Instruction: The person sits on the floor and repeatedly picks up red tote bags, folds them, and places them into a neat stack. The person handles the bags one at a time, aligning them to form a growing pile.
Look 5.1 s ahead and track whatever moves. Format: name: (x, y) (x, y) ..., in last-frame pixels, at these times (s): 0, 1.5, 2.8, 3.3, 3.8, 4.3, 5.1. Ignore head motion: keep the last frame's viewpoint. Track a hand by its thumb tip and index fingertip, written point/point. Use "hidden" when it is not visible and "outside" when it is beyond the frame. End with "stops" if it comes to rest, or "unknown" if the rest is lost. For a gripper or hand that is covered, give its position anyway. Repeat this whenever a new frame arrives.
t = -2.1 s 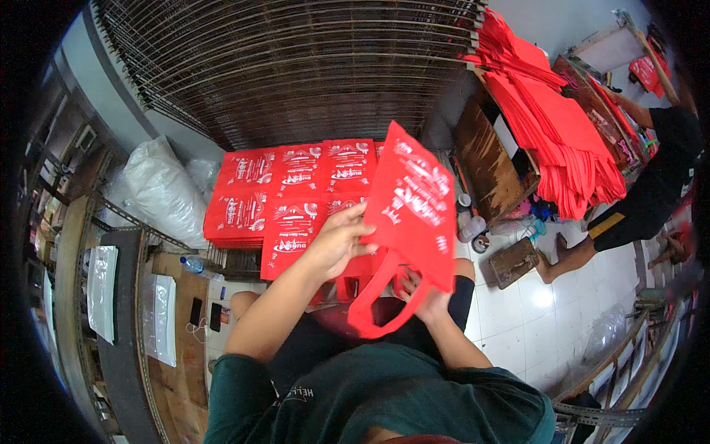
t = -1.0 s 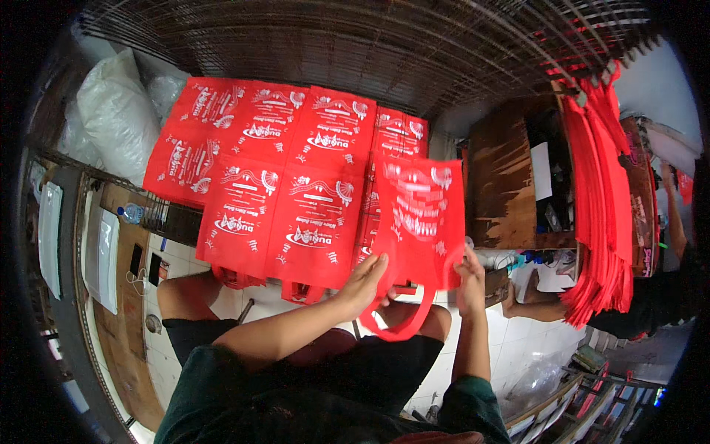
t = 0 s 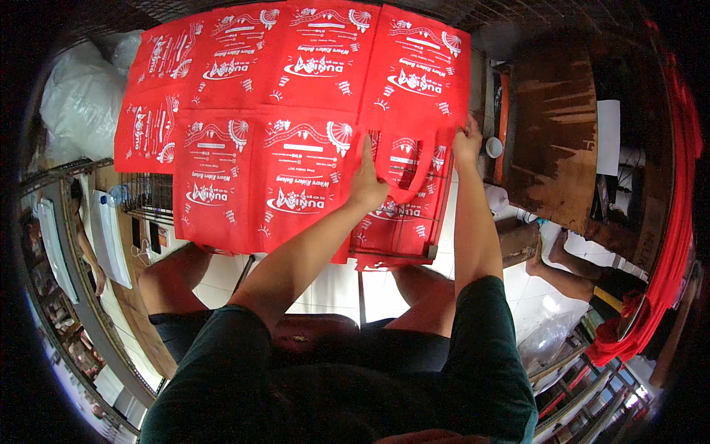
red printed tote bag: hidden hidden hidden hidden (646, 371) outside (358, 409)
left hand: (382, 181)/(362, 138) (310, 342)/(310, 335) (306, 330)/(304, 320) (298, 330)/(297, 321) outside/(417, 396) outside/(308, 432) (276, 440)/(264, 434)
right hand: (458, 130)/(465, 113) (403, 268)/(413, 255) (626, 372)/(633, 352) (668, 327)/(669, 293) (602, 438)/(625, 408) outside (364, 405)/(349, 369)

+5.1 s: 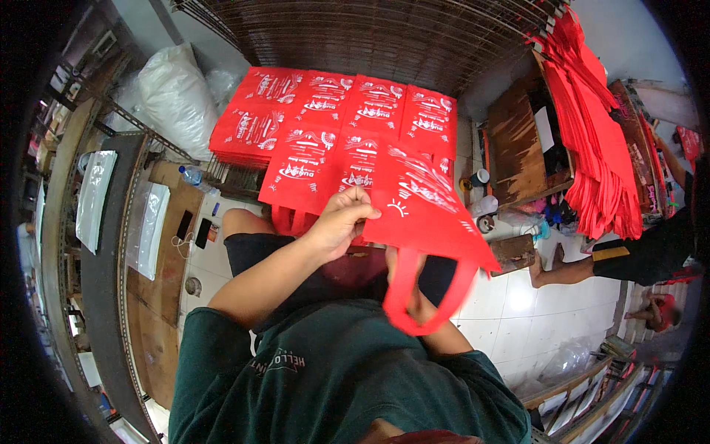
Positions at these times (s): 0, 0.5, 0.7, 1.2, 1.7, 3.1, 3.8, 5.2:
red printed tote bag: (427, 205) (386, 218) (429, 208) (431, 193) (424, 200) (419, 195) stops
wire drying rack shelf: (372, 39) (372, 39) (372, 39) (372, 39) (372, 39) (372, 39) (371, 26) (337, 145)
left hand: (377, 210)/(368, 207) (350, 204)/(341, 189) (391, 197)/(379, 174) (399, 214)/(397, 193) (391, 220)/(390, 202) (373, 204)/(367, 188) outside (340, 152)/(334, 141)
right hand: (427, 240)/(412, 225) (437, 237)/(436, 219) (480, 221)/(482, 201) (461, 227)/(465, 217) (454, 230)/(457, 223) (453, 228)/(459, 222) (496, 237)/(504, 232) (650, 135)/(648, 109)

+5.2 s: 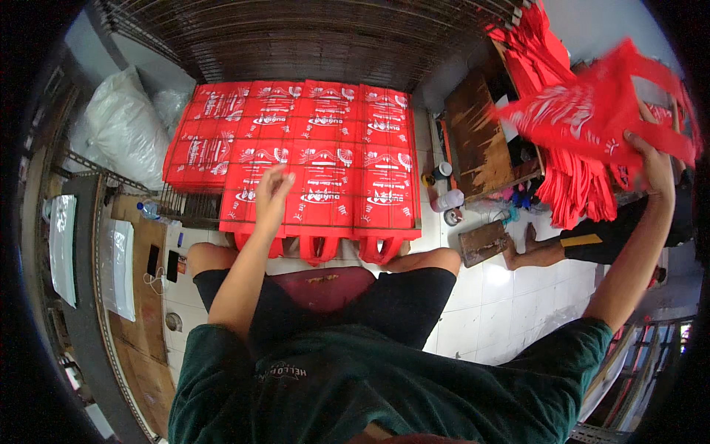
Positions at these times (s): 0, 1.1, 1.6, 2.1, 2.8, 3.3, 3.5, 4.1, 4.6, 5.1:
red printed tote bag: (577, 113) (266, 199) (251, 229) (176, 121) (209, 107) (214, 105) stops
left hand: (293, 179)/(285, 167) (246, 142)/(283, 142) (214, 207)/(231, 197) (126, 138)/(141, 124) (213, 153)/(218, 152) (226, 153)/(228, 152) (226, 153)/(228, 152) (224, 151)/(225, 153) (209, 158)/(215, 158) (213, 187)/(219, 188)
right hand: (628, 137)/(626, 108) (391, 241)/(362, 253) (385, 229)/(371, 228) (264, 143)/(266, 124) (246, 110)/(253, 97) (257, 112)/(254, 106) (256, 110)/(255, 106) (253, 110)/(261, 101) (292, 191)/(289, 187) (421, 196)/(428, 178)

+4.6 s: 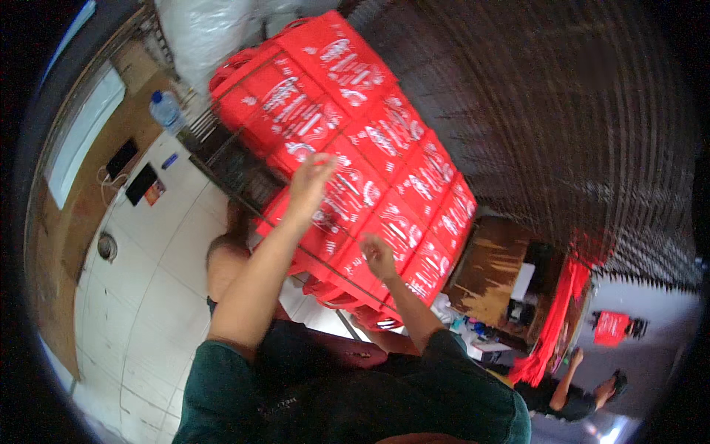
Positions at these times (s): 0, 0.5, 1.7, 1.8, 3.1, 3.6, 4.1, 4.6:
red printed tote bag: hidden hidden (562, 338) (565, 342) (513, 383) (388, 348) (353, 314) (287, 120)
left hand: (333, 161)/(330, 159) (325, 218)/(310, 200) (330, 308)/(323, 305) (330, 309)/(323, 304) (532, 367)/(531, 341) (355, 306)/(359, 280) (290, 241)/(314, 231) (214, 47)/(241, 41)
right hand: (365, 245)/(365, 238) (474, 337)/(486, 327) (552, 353)/(554, 349) (557, 354)/(558, 350) (509, 362)/(500, 360) (416, 340)/(393, 340) (401, 304)/(388, 295) (344, 210)/(348, 187)

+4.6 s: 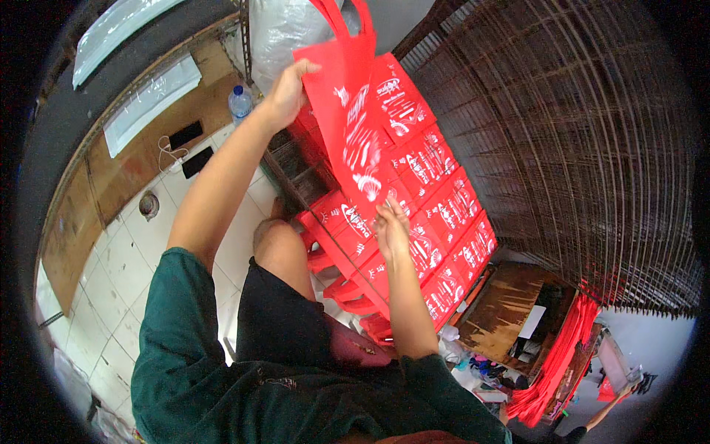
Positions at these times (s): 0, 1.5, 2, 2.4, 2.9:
left hand: (314, 61)/(330, 62) (294, 246)/(293, 222) (290, 233)/(290, 220) (312, 269)/(310, 247) (354, 368)/(350, 353)
right hand: (380, 209)/(385, 194) (356, 182)/(370, 176) (381, 254)/(393, 247) (435, 338)/(449, 332) (414, 394)/(428, 387)

